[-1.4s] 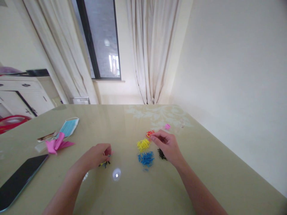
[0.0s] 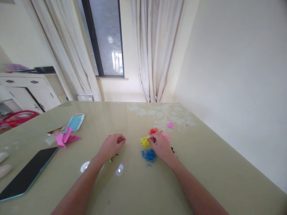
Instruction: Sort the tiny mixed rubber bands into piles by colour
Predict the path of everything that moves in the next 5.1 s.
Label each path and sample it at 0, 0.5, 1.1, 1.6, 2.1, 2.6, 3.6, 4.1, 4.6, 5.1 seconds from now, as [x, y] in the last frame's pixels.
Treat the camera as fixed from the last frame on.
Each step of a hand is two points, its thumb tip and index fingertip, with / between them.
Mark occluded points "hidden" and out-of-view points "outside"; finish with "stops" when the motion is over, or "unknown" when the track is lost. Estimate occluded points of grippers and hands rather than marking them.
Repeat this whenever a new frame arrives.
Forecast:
pink rubber band: [125, 143] [139, 145] [141, 143] [141, 142] [141, 144] [144, 140] [170, 126] [162, 133] hidden hidden
black rubber band: hidden hidden hidden hidden hidden hidden hidden [135, 141] [142, 142] [143, 142]
left hand: [124, 140]/[125, 142] [141, 144]/[139, 145] [143, 143]/[141, 143] [143, 145]/[141, 143] [144, 146]/[142, 145] [139, 142]/[136, 141] [120, 146]/[117, 147] [135, 140]/[133, 139] [143, 144]/[140, 141] [145, 145]/[141, 142]
right hand: [149, 139]/[150, 142] [139, 142]/[141, 143] [142, 142]/[142, 145] [143, 142]/[142, 143] [142, 142]/[142, 144] [145, 139]/[145, 141] [173, 125]/[170, 127] [163, 132]/[162, 135] [144, 141]/[144, 143] [144, 141]/[145, 143]

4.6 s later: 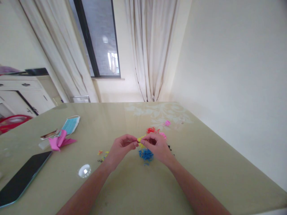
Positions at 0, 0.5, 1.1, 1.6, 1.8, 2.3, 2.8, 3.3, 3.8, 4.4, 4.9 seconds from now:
black rubber band: [139, 142] [139, 142] [161, 130] [165, 145] hidden hidden hidden hidden hidden hidden hidden
blue rubber band: hidden hidden hidden hidden [127, 141] [139, 145] [140, 147] [140, 150] [139, 150] [150, 140] [146, 148]
left hand: [140, 143]/[137, 141] [141, 144]/[138, 142] [117, 146]/[119, 145] [118, 146]/[117, 147] [128, 141]/[127, 143] [140, 147]/[139, 146] [143, 151]/[140, 149] [143, 155]/[140, 153] [142, 155]/[141, 153] [123, 143]/[121, 142] [114, 155]/[115, 153]
right hand: [141, 141]/[140, 143] [141, 141]/[142, 143] [163, 132]/[165, 134] [166, 144]/[170, 147] [163, 141]/[166, 144] [141, 145]/[141, 146] [140, 143]/[141, 146] [139, 145]/[141, 149] [138, 145]/[141, 149] [151, 136]/[151, 139] [146, 145]/[148, 149]

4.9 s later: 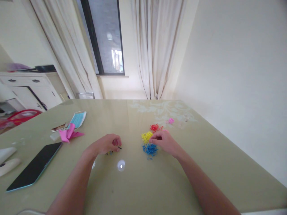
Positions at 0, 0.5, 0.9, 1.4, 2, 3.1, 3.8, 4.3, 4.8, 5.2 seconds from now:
black rubber band: [120, 148] [136, 136] [143, 140] [155, 129] [167, 137] hidden hidden hidden hidden hidden
blue rubber band: hidden hidden hidden hidden hidden [134, 137] [141, 139] [158, 132] [153, 143] hidden
black rubber band: hidden hidden hidden hidden hidden [132, 138] [138, 140] [136, 138] [134, 137] [140, 138]
left hand: [118, 149]/[119, 147] [135, 138]/[134, 140] [143, 141]/[143, 141] [132, 136]/[131, 135] [115, 149]/[114, 148] [132, 138]/[134, 138] [139, 138]/[139, 140] [134, 140]/[134, 140] [133, 136]/[132, 140] [139, 138]/[138, 137]
right hand: [150, 141]/[152, 145] [145, 138]/[145, 141] [144, 140]/[144, 142] [156, 131]/[155, 131] [168, 137]/[168, 138] [141, 142]/[140, 140] [141, 140]/[140, 140] [157, 134]/[158, 135] [153, 142]/[153, 145] unknown

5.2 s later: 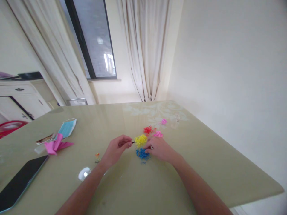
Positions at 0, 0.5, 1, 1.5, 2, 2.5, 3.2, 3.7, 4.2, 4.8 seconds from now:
black rubber band: [133, 142] [137, 145] [138, 145] [161, 130] [161, 142] hidden hidden hidden hidden hidden
yellow rubber band: hidden hidden hidden [115, 153] [115, 149] [130, 140] [150, 133] [142, 137] hidden hidden
yellow rubber band: hidden hidden hidden hidden hidden hidden [116, 149] [118, 148] [134, 141] [156, 128]
left hand: [132, 143]/[132, 142] [137, 146]/[136, 145] [137, 146]/[137, 146] [112, 151]/[113, 147] [114, 149]/[114, 149] [129, 140]/[129, 141] [113, 152]/[115, 148] [117, 144]/[116, 147] [133, 141]/[133, 142] [117, 147]/[118, 146]

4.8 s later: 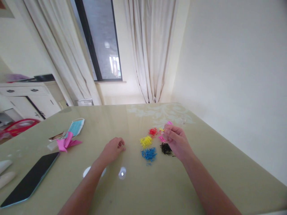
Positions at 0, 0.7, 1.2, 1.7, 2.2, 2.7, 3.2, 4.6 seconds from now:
yellow rubber band: [161, 130] [149, 139] hidden hidden hidden hidden hidden hidden
yellow rubber band: hidden hidden [138, 146] [157, 130] [148, 137] hidden hidden hidden
orange rubber band: [104, 154] [104, 154] [104, 154] [112, 149] [120, 143] [127, 138] [136, 143] [137, 144]
left hand: [122, 148]/[123, 146] [123, 145]/[124, 147] [138, 141]/[137, 143] [105, 153]/[102, 152] [123, 141]/[124, 142] [127, 138]/[128, 140] [139, 143]/[138, 144] [140, 147]/[140, 145]
right hand: [165, 130]/[166, 134] [150, 138]/[148, 139] [138, 146]/[139, 148] [157, 131]/[157, 136] [148, 137]/[146, 139] [142, 145]/[140, 145] [139, 145]/[139, 145] [141, 148]/[139, 148]

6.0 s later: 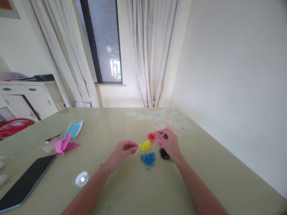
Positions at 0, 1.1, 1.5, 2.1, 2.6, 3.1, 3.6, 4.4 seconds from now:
yellow rubber band: [138, 148] [140, 150] [149, 140] [147, 136] [144, 143] hidden hidden hidden
black rubber band: [103, 165] [103, 165] [109, 158] [117, 151] [122, 145] [125, 142] [139, 147] [166, 147]
left hand: [139, 148]/[138, 148] [141, 150]/[139, 149] [132, 148]/[132, 146] [108, 158]/[109, 159] [123, 144]/[123, 144] [125, 142]/[126, 143] [137, 147]/[138, 147] [126, 145]/[127, 145]
right hand: [157, 132]/[156, 134] [141, 150]/[140, 151] [152, 139]/[152, 142] [149, 137]/[148, 138] [145, 144]/[144, 145] [144, 145]/[142, 144] [142, 147]/[142, 149] [164, 145]/[167, 149]

